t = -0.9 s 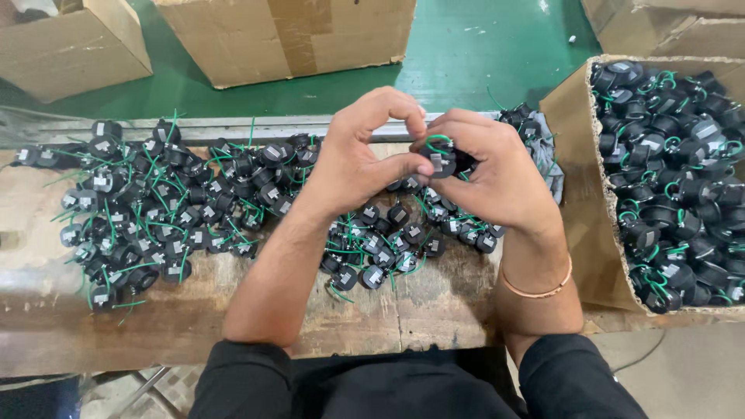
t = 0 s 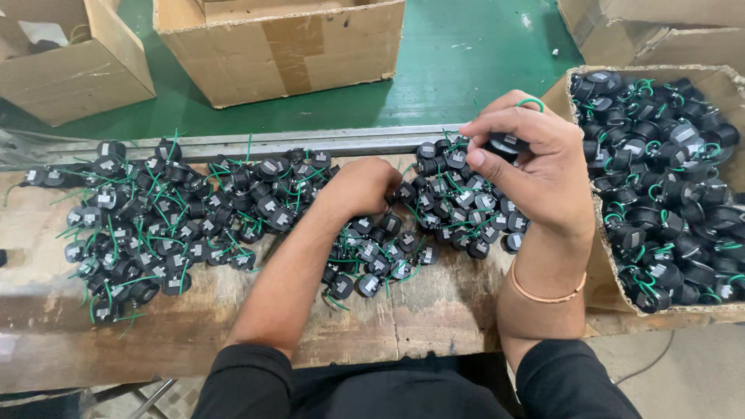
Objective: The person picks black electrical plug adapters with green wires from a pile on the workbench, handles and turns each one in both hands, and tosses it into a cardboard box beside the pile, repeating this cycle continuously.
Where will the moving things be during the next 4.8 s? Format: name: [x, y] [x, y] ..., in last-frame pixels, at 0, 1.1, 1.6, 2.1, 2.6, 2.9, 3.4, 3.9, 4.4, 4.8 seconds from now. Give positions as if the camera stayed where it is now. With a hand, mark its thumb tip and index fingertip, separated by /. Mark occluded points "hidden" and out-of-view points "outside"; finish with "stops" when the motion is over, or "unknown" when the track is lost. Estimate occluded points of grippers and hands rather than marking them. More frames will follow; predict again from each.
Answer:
black plug adapter with green wire: [508, 144] hidden [462, 155] [479, 144] [489, 142] [490, 140] hidden hidden hidden hidden
black plug adapter with green wire: [393, 194] [411, 166] [435, 155] [502, 159] [518, 155] [518, 150] [445, 159] [435, 173] [450, 150] [443, 160]
black plug adapter with green wire: hidden hidden hidden hidden [388, 224] [377, 188] [420, 137] [400, 171] [416, 138] [410, 151]
left hand: [380, 206]/[386, 193] [402, 138]/[397, 129] [421, 161]/[407, 145] [376, 207]/[387, 193] [377, 222]/[392, 220] [373, 201]/[392, 181] [403, 157]/[417, 145] [371, 120]/[377, 90] [399, 142]/[390, 133] [401, 141]/[387, 132]
right hand: [468, 156]/[469, 133] [398, 202]/[390, 160] [413, 179]/[421, 142] [442, 170]/[483, 150] [460, 166]/[501, 148] [462, 163]/[493, 136] [398, 182]/[403, 138] [397, 208]/[399, 162] [405, 164]/[415, 122] [406, 169]/[413, 131]

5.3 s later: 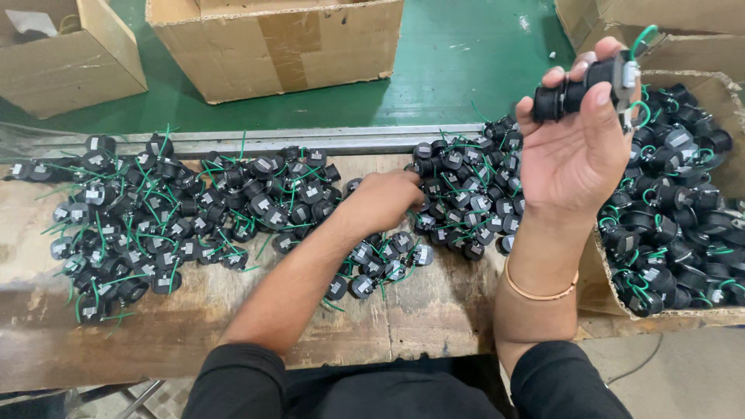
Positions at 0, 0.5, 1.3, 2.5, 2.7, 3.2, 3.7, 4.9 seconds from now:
black plug adapter with green wire: [622, 115] [569, 102] [443, 146] hidden hidden hidden hidden hidden
black plug adapter with green wire: [610, 80] [551, 79] [421, 124] hidden hidden hidden hidden hidden
black plug adapter with green wire: [416, 203] [380, 151] [388, 141] [697, 98] [711, 101] hidden hidden hidden
left hand: [401, 216]/[414, 208] [373, 143]/[382, 125] [356, 116]/[357, 103] [384, 137]/[372, 112] [382, 137]/[370, 113] [396, 143]/[388, 127] [406, 222]/[435, 197] [395, 157]/[396, 140]
right hand: [601, 94]/[604, 69] [548, 82]/[558, 52] [408, 156]/[409, 110] [722, 93]/[720, 72] [716, 94]/[725, 104] outside outside [390, 197]/[379, 172]

